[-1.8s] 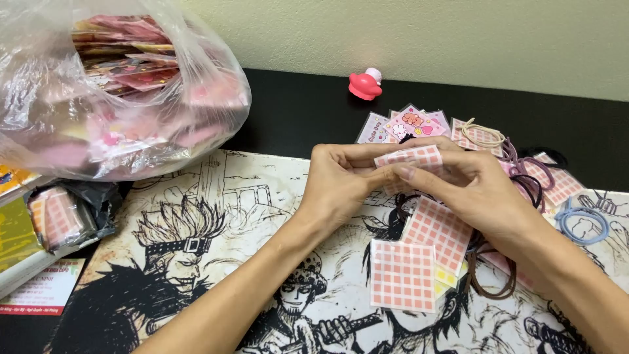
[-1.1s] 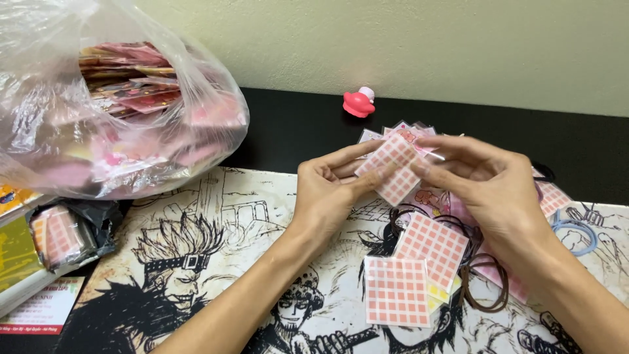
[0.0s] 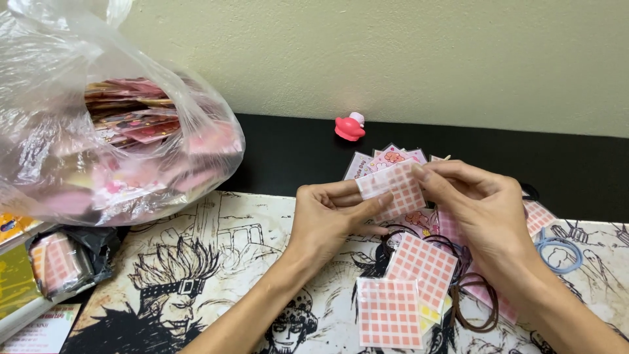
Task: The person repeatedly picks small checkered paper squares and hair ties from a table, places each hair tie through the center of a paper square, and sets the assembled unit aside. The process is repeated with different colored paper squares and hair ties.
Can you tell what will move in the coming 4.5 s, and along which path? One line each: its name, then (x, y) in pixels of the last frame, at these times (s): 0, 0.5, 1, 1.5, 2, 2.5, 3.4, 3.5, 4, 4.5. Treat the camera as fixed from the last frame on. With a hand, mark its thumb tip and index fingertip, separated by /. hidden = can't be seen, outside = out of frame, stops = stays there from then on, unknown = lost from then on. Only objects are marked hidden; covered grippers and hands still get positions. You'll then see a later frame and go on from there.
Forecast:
peach checkered packet: (391, 191) (396, 197) (395, 195) (393, 207) (210, 113) hidden hidden hidden hidden hidden
black hair tie: (381, 184) (381, 184) (381, 184) (381, 184) (381, 184) (381, 184) (420, 156) (442, 145) (451, 155) (428, 181)
pink checkered packet: (392, 158) (392, 158) (392, 158) (392, 158) (392, 158) (392, 158) (392, 158) (392, 158) (415, 185) (421, 191)
left hand: (390, 202)/(390, 184) (394, 208)/(394, 193) (394, 208)/(395, 191) (390, 190)/(389, 192) outside/(134, 2) unknown
right hand: (422, 175)/(413, 166) (408, 186)/(400, 178) (405, 184)/(398, 179) (408, 192)/(399, 188) (236, 109)/(234, 91) (111, 136)/(80, 128) (428, 156)/(431, 143) (458, 138)/(459, 128) (477, 138)/(474, 137) (432, 171)/(417, 155)

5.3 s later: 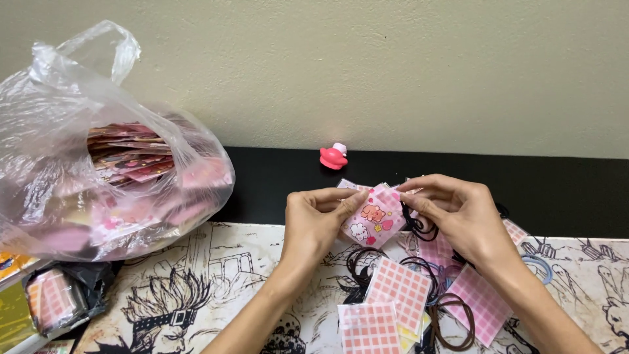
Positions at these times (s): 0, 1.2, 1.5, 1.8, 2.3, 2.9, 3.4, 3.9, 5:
black hair tie: (421, 222) hidden hidden hidden hidden hidden hidden (384, 247) (379, 217)
pink checkered packet: (374, 216) (366, 210) (364, 212) (362, 215) (364, 222) (350, 226) (342, 221) (325, 205) (355, 203)
left hand: (376, 197)/(369, 193) (371, 220)/(373, 196) (369, 222)/(372, 198) (369, 220)/(372, 199) (370, 224)/(376, 210) (348, 223)/(355, 210) (358, 212)/(357, 198) (347, 209)/(339, 208) (387, 218)/(377, 190)
right hand: (402, 198)/(398, 180) (382, 218)/(374, 200) (381, 222)/(373, 200) (382, 221)/(372, 203) (374, 235)/(374, 207) (372, 219)/(367, 214) (381, 210)/(372, 212) (388, 250)/(386, 235) (382, 203)/(384, 194)

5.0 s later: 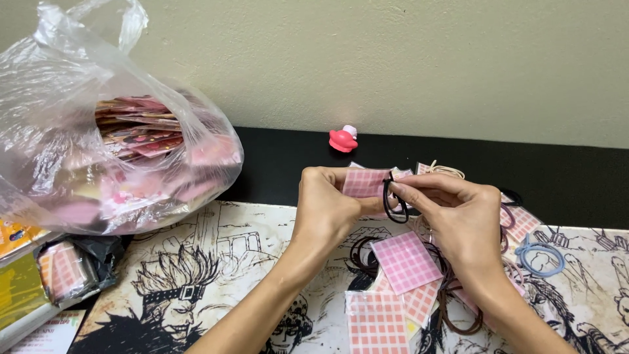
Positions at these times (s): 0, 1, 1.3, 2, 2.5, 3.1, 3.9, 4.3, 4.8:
black hair tie: (395, 200) (409, 191) hidden hidden hidden hidden hidden hidden hidden
pink checkered packet: (367, 187) (375, 187) (387, 173) (404, 173) (392, 163) (390, 192) (390, 182) (392, 182) (385, 191)
left hand: (399, 203)/(389, 174) (402, 211)/(394, 176) (395, 187)/(395, 170) (394, 180)/(394, 168) (380, 170)/(376, 154) (397, 211)/(394, 200) (391, 187)/(391, 179) (395, 189)/(392, 177) (396, 184)/(386, 180)
right hand: (395, 187)/(397, 179) (387, 191)/(378, 184) (396, 182)/(382, 177) (399, 178)/(379, 179) (390, 191)/(379, 169) (411, 187)/(409, 172) (421, 171)/(417, 165) (421, 171)/(421, 159) (404, 180)/(402, 177)

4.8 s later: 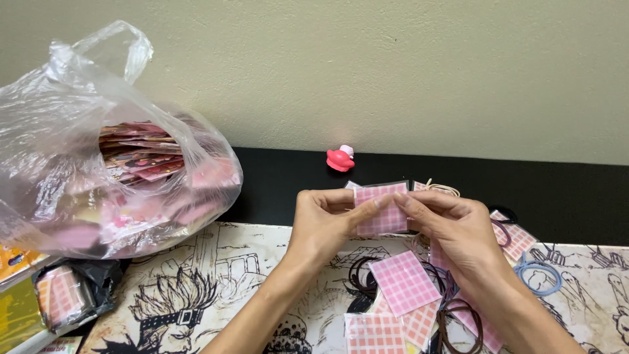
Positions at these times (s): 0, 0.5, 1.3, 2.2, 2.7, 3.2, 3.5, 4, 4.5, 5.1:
pink checkered packet: (380, 208) (344, 179) hidden hidden hidden hidden hidden hidden hidden hidden
peach checkered packet: (432, 190) (432, 190) (432, 190) (360, 195) (362, 212) (374, 211) (376, 202) (380, 214) (374, 203) (349, 210)
cream hair tie: (441, 189) (441, 189) (441, 189) (425, 198) (416, 203) (396, 223) (400, 203) (396, 211) (414, 195) (421, 200)
left hand: (391, 202)/(382, 198) (334, 145)/(337, 139) (146, 31)/(195, 35) (365, 197)/(378, 196) (374, 224)/(370, 206) (386, 206)/(388, 206) (382, 206)/(388, 199) (392, 209)/(392, 200) (379, 209)/(383, 189) (373, 207)/(372, 203)
right hand: (398, 198)/(397, 195) (370, 183)/(374, 175) (206, 198)/(178, 185) (370, 238)/(363, 211) (427, 197)/(417, 189) (394, 213)/(392, 202) (389, 220)/(397, 191) (394, 220)/(393, 204) (415, 200)/(409, 192) (416, 188)/(406, 192)

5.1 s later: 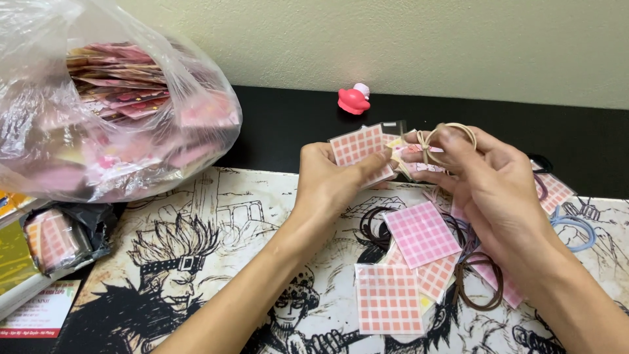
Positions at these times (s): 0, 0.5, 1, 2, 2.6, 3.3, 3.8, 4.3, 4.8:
peach checkered packet: (362, 155) (378, 165) (389, 161) (424, 148) (419, 135) (409, 157) (417, 158) (425, 160) (403, 160)
left hand: (389, 153)/(388, 150) (410, 169)/(406, 155) (420, 174)/(415, 152) (415, 159)/(415, 146) (405, 150)/(404, 139) (410, 152)/(411, 151) (419, 171)/(419, 152) (423, 173)/(424, 158) (411, 149)/(408, 146)
right hand: (442, 131)/(429, 136) (414, 162)/(420, 142) (424, 159)/(422, 150) (431, 150)/(413, 152) (413, 167)/(393, 155) (437, 147)/(427, 130) (437, 142)/(418, 141) (426, 149)/(416, 146) (428, 155)/(420, 149)

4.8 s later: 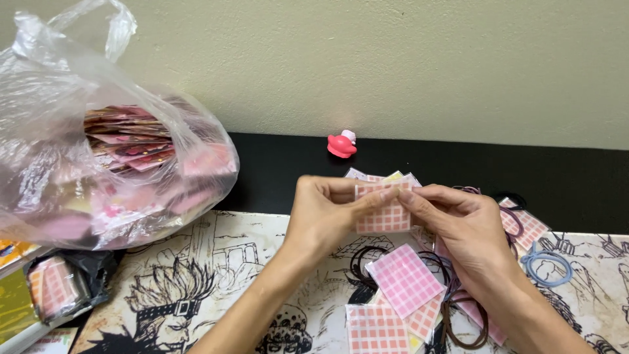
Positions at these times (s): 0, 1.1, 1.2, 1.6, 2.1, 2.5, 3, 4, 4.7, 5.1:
peach checkered packet: (356, 175) (356, 175) (356, 179) (359, 191) (367, 179) (372, 209) (373, 213) (377, 219) (371, 216) (378, 215)
left hand: (391, 194)/(389, 190) outside (212, 21)/(262, 39) (345, 174)/(354, 188) (376, 182)/(374, 174) (380, 211)/(387, 212) (380, 219)/(389, 218) (384, 230)/(387, 210) (368, 239)/(381, 216) (385, 208)/(387, 191)
right hand: (408, 198)/(401, 192) (194, 196)/(181, 188) (288, 199)/(278, 181) (359, 215)/(355, 198) (378, 183)/(383, 173) (380, 221)/(374, 193) (381, 227)/(375, 197) (390, 214)/(383, 197) (400, 186)/(390, 185) (422, 182)/(409, 177)

